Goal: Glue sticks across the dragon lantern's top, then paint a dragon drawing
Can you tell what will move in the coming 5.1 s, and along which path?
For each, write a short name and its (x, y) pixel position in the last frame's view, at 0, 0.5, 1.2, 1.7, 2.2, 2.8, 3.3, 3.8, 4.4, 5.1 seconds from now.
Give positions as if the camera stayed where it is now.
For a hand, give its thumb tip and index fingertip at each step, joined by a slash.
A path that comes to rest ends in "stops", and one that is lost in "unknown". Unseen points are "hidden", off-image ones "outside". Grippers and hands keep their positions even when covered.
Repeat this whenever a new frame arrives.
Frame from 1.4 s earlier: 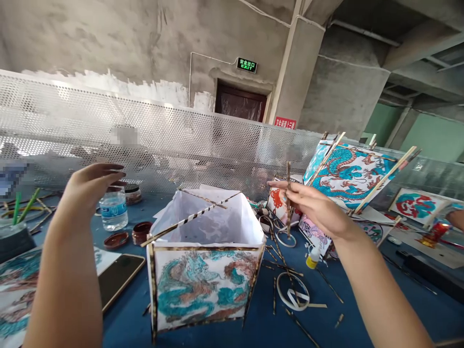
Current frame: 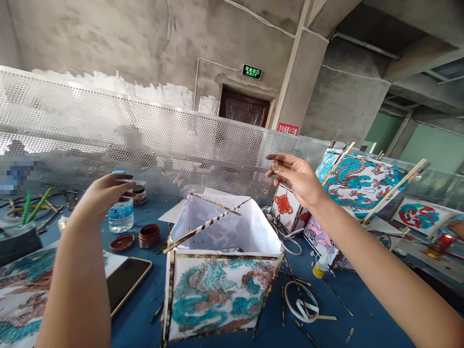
mottled bamboo stick: (275, 167) (270, 185) (258, 224) (265, 225) (264, 222) (260, 230) stops
left hand: (140, 184)/(136, 179) (144, 186)/(137, 180) (146, 187)/(138, 180) (147, 188)/(138, 181) (148, 188)/(139, 182) (147, 188)/(140, 183) (148, 187)/(139, 183) (171, 183)/(178, 171) (193, 193)/(203, 194) (199, 195)/(200, 197)
right hand: (271, 166)/(268, 157) (260, 190)/(260, 195) (256, 231)/(240, 212) (261, 228)/(243, 214) (264, 225)/(247, 216) (259, 235)/(244, 221) (259, 238)/(245, 222) (259, 237)/(245, 223) (258, 236)/(246, 223) (255, 233)/(246, 223)

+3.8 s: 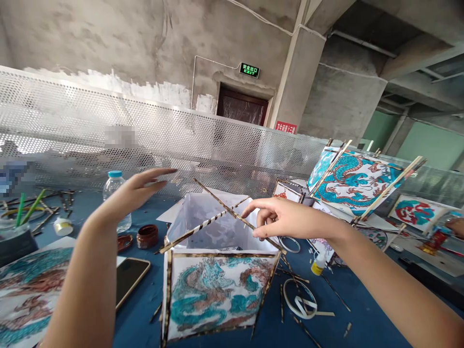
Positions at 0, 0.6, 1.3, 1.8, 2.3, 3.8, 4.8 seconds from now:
left hand: (168, 182)/(175, 171) (191, 193)/(201, 193) (197, 195)/(198, 197) (187, 191)/(196, 197) (190, 186)/(194, 191) (191, 190)/(199, 191) (192, 190)/(200, 187)
right hand: (256, 236)/(243, 222) (255, 234)/(244, 222) (253, 232)/(243, 222) (231, 217)/(228, 216) (231, 218)/(228, 217) (230, 217)/(219, 199) (229, 212)/(221, 197)

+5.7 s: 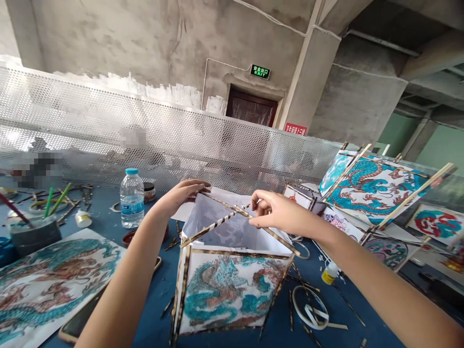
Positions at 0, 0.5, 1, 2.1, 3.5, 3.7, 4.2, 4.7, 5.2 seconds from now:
right hand: (254, 223)/(255, 213) (255, 223)/(251, 218) (255, 221)/(251, 220) (253, 224)/(250, 223) (249, 204)/(240, 207) (247, 205)/(236, 209) (247, 203)/(236, 213) (250, 200)/(236, 208) (253, 203)/(241, 212)

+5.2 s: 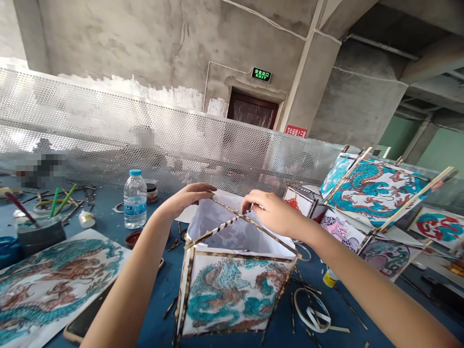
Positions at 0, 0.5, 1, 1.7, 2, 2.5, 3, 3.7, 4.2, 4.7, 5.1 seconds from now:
white glue bottle with yellow label: (331, 278) (331, 278) (331, 278) (331, 278) (331, 278) (331, 278) (331, 278) (335, 273) (337, 257) (344, 226) (329, 220)
left hand: (213, 194)/(218, 190) (213, 194)/(218, 191) (213, 193)/(217, 190) (214, 193)/(217, 190) (213, 191)/(217, 188) (193, 175)/(199, 178) (180, 176)/(187, 172) (173, 175)/(179, 171) (171, 175)/(180, 172) (169, 178)/(178, 173) (168, 176)/(176, 173)
right hand: (256, 204)/(244, 214) (258, 204)/(245, 216) (282, 192)/(265, 190) (276, 206)/(262, 200) (273, 206)/(263, 199) (332, 204)/(341, 205) (334, 290)/(327, 293) (329, 275)/(334, 273) (335, 264)/(338, 248) (352, 216)/(342, 215) (328, 209)/(324, 206)

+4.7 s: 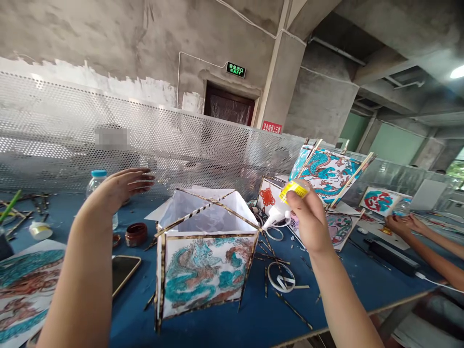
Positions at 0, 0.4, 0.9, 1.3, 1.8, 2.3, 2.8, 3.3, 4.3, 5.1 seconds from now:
white glue bottle with yellow label: (286, 201) (276, 198) (276, 199) (277, 199) (276, 188) (279, 201) (276, 201) (277, 199) (283, 198) (276, 201)
right hand: (289, 192)/(285, 193) (273, 189)/(273, 188) (271, 192)/(273, 191) (272, 190)/(280, 195) (279, 185)/(275, 183) (279, 200)/(277, 191) (275, 198)/(277, 194) (274, 196)/(279, 194) (285, 194)/(280, 184) (272, 195)/(275, 192)

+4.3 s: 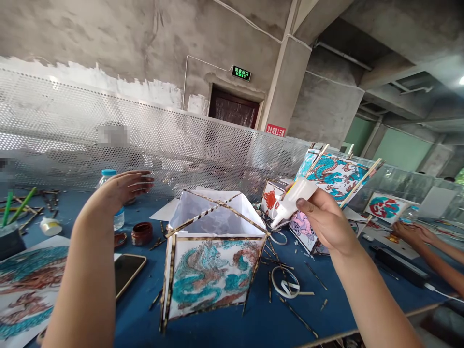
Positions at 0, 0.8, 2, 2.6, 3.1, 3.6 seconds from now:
white glue bottle with yellow label: (293, 202) (286, 204) (289, 204) (288, 207) (292, 189) (285, 217)
left hand: (141, 175)/(149, 174) (139, 175)/(148, 174) (138, 176)/(146, 175) (137, 177)/(144, 176) (136, 177)/(144, 176) (165, 182)/(162, 173)
right hand: (296, 198)/(291, 188) (282, 199)/(285, 196) (292, 203)/(290, 189) (286, 202)/(290, 196) (292, 185)/(295, 182) (285, 216)/(294, 221)

